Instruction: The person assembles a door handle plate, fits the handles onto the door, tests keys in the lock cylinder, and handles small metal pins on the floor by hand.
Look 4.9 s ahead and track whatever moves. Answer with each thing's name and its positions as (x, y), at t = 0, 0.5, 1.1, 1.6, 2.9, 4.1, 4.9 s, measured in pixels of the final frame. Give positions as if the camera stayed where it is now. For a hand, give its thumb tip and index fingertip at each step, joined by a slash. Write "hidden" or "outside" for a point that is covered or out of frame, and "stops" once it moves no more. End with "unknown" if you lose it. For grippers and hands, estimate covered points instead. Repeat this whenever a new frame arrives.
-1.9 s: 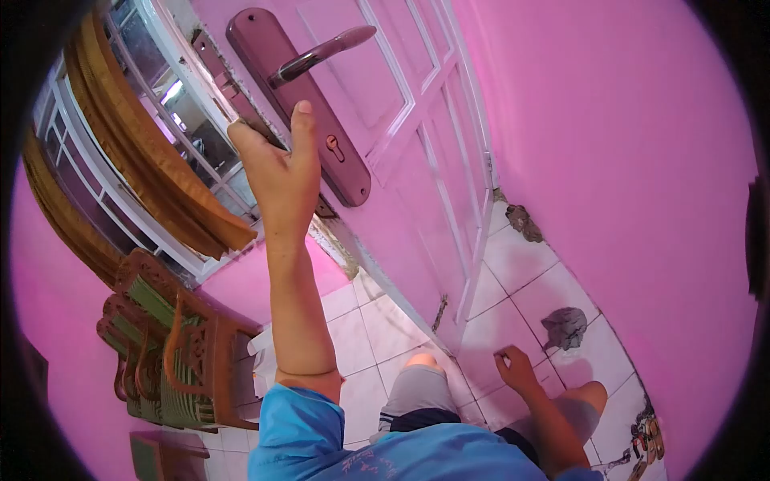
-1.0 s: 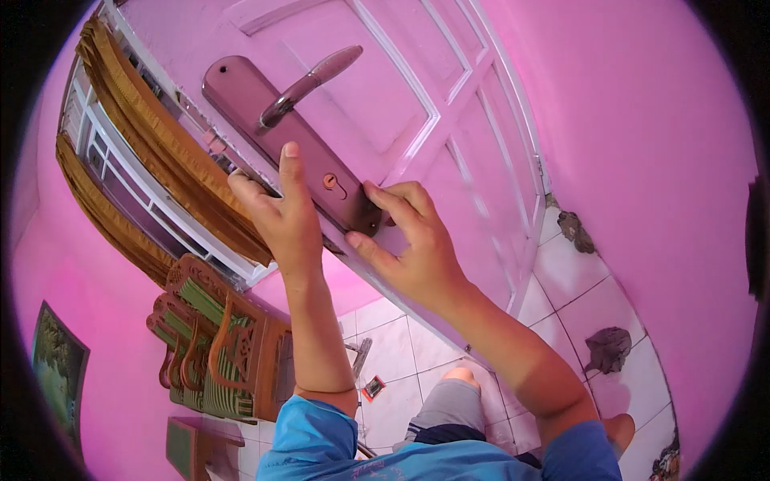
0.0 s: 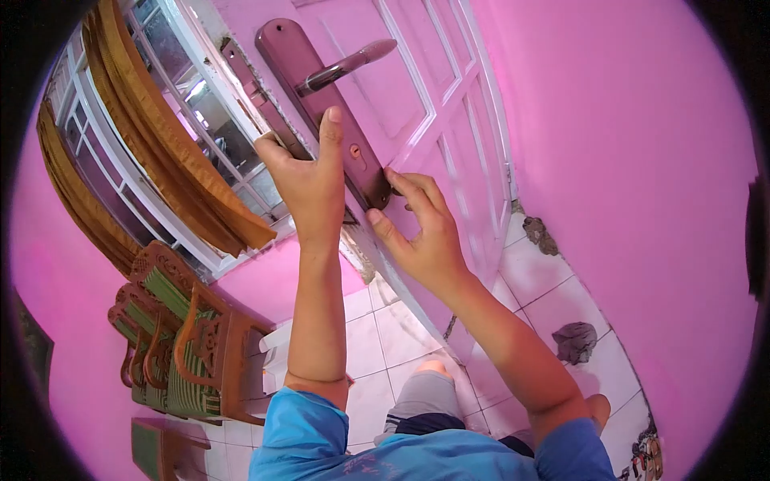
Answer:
pink panelled door: (427, 150) (416, 153) (462, 217) stops
bunch of keys: hidden hidden hidden hidden (349, 370) (361, 368) (364, 356)
small red and black packet: (342, 384) (342, 384) (342, 384) (342, 384) (353, 370) (345, 363) (325, 390)
left hand: (336, 108)/(298, 125) (242, 173)/(279, 147) (353, 365)/(362, 378) (336, 397)/(334, 397) (353, 367)/(348, 373) (342, 355)/(353, 363) (341, 357)/(357, 354)
right hand: (376, 217)/(391, 173) (372, 225)/(390, 173) (467, 301)/(467, 300) (484, 388)/(484, 385) (376, 376)/(375, 362) (364, 361)/(364, 358) (373, 348)/(367, 344)

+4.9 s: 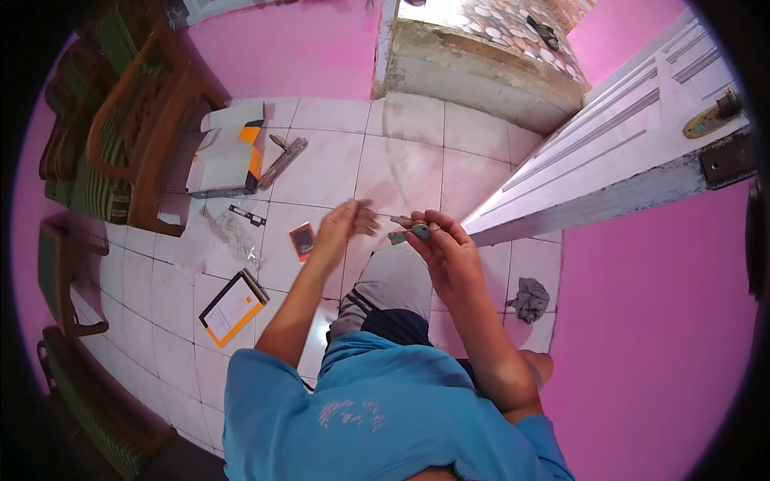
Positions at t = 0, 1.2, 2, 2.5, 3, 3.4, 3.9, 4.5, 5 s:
pink panelled door: (614, 150) (614, 150) (682, 88) (683, 86) (689, 91) (688, 91) (683, 81) (684, 80) (694, 84)
bunch of keys: (411, 230) (656, 305) hidden hidden hidden hidden hidden (749, 226) hidden
left hand: (351, 200)/(371, 203) (658, 245)/(662, 206) unknown
right hand: (433, 226)/(424, 214) (663, 307)/(654, 292) unknown

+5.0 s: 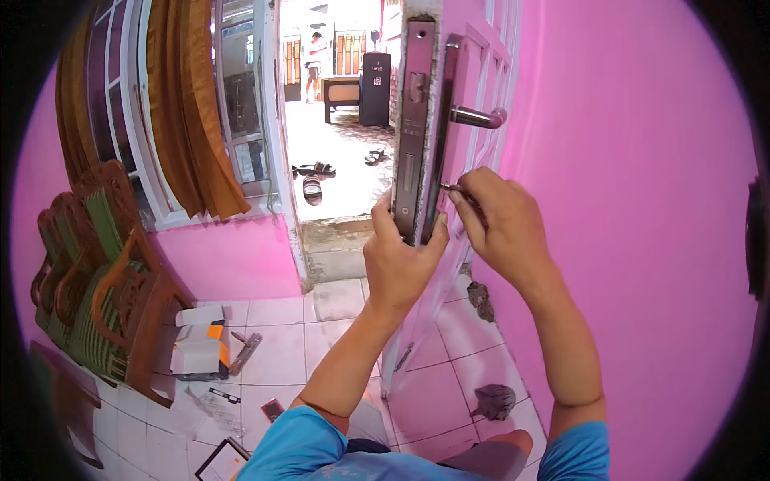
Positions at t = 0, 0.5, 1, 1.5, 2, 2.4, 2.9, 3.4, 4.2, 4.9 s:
pink panelled door: (463, 156) (467, 155) (470, 156) (469, 154) (474, 153) (465, 149) (465, 163) (453, 168) (463, 180) (456, 180)
bunch of keys: (457, 192) (459, 204) (454, 195) (460, 205) (456, 206) (449, 194) (460, 202) (457, 202) (459, 212) (453, 212)
left hand: (442, 220)/(400, 193) (440, 221)/(390, 188) (442, 222)/(387, 185) (439, 221)/(390, 187) (442, 221)/(392, 185) (444, 222)/(393, 185) (448, 219)/(391, 185) (446, 220)/(394, 187) (426, 212)/(398, 193) (454, 129)/(383, 81)
right hand: (456, 196)/(464, 193) (465, 172)/(457, 212) (453, 205)/(455, 186) (463, 175)/(461, 197) (463, 184)/(461, 195) (459, 216)/(461, 203) (473, 224)/(490, 189) (464, 200)/(476, 196) (467, 215)/(456, 204) (442, 240)/(457, 197)

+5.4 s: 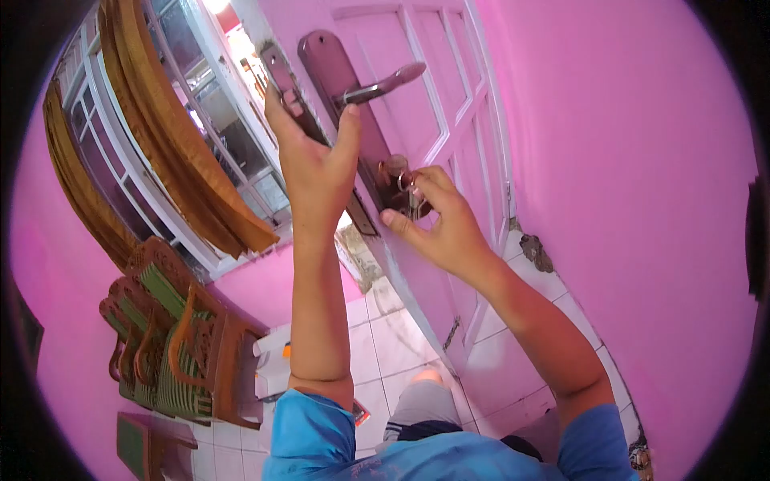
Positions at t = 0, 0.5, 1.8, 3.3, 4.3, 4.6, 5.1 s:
pink panelled door: (427, 150) (440, 254) (445, 327) stops
metal door handle with plate: (355, 123) (369, 217) hidden hidden hidden hidden hidden
clear printed plastic bag: hidden hidden (309, 427) (493, 402) (503, 381) stops
tiny clear packet of metal pins: hidden hidden hidden (467, 417) (476, 405) stops
left hand: (356, 109)/(278, 84) (316, 204)/(255, 170) (308, 430)/(304, 437) (474, 407)/(474, 406) (474, 403)/(478, 402) (474, 399)/(477, 401) (472, 390)/(483, 397)
right hand: (388, 217)/(401, 184) (394, 294)/(421, 233) (419, 298)/(431, 270) (520, 380)/(513, 382) (532, 356)/(529, 354) stops

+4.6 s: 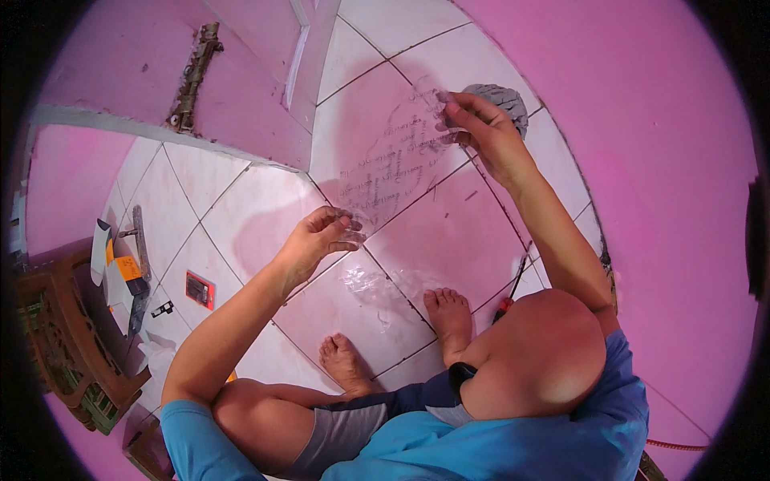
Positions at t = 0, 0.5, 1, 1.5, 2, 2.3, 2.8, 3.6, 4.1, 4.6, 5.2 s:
clear printed plastic bag: (391, 166) (396, 160) (415, 155) (425, 159) (449, 183) (464, 188) stops
tiny clear packet of metal pins: (351, 228) (351, 226) (361, 227) (368, 231) (347, 207) (343, 203) (350, 217) (346, 226) (346, 226) (338, 257) (339, 257)
left hand: (344, 218)/(352, 218) (332, 199)/(361, 209) (339, 200)/(372, 207) (355, 213)/(375, 216) (338, 200)/(352, 197) (332, 203)/(345, 190) (333, 218)/(343, 209) (329, 222)/(342, 218) (329, 227)/(342, 220) (339, 251)/(342, 248) (341, 250)/(343, 250)
right hand: (452, 107)/(441, 100) (460, 100)/(447, 92) (462, 89)/(456, 82) (476, 82)/(471, 90) (505, 106)/(494, 108) (504, 117)/(514, 106) (361, 220)/(359, 204) (357, 221)/(353, 219) (354, 220)/(351, 221) (348, 247)/(348, 245) (347, 254)/(345, 244)

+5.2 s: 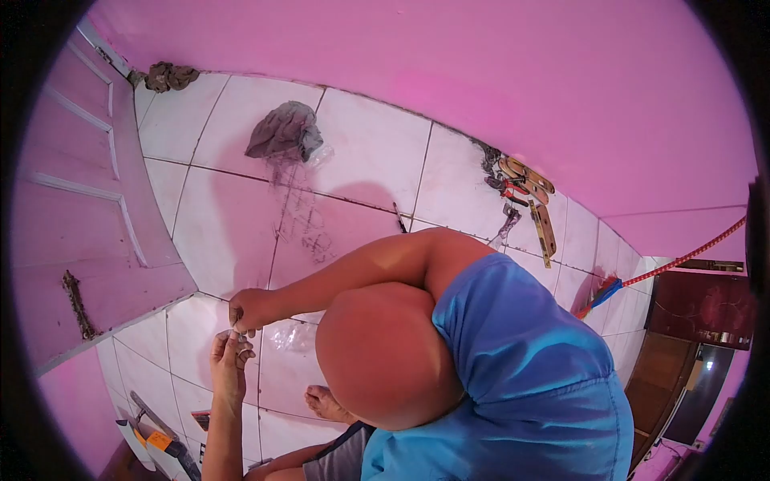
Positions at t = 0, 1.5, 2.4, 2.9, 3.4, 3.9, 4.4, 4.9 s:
tiny clear packet of metal pins: (237, 339) (222, 358) (200, 347) (163, 356) (134, 369) (130, 368) (167, 356) (180, 353)
left hand: (233, 334)/(236, 332) (214, 354)/(217, 355) (191, 348)/(197, 347) (156, 364)/(168, 355) (128, 377)/(137, 366) (128, 378)/(134, 365) (163, 360)/(169, 349) (169, 352)/(173, 335)
right hand: (240, 333)/(237, 326) (496, 164)/(502, 157) (456, 152)/(462, 146) (347, 171)/(351, 160) (134, 367)/(129, 344) (121, 357)/(123, 354) (167, 359)/(166, 342) (171, 354)/(160, 331)

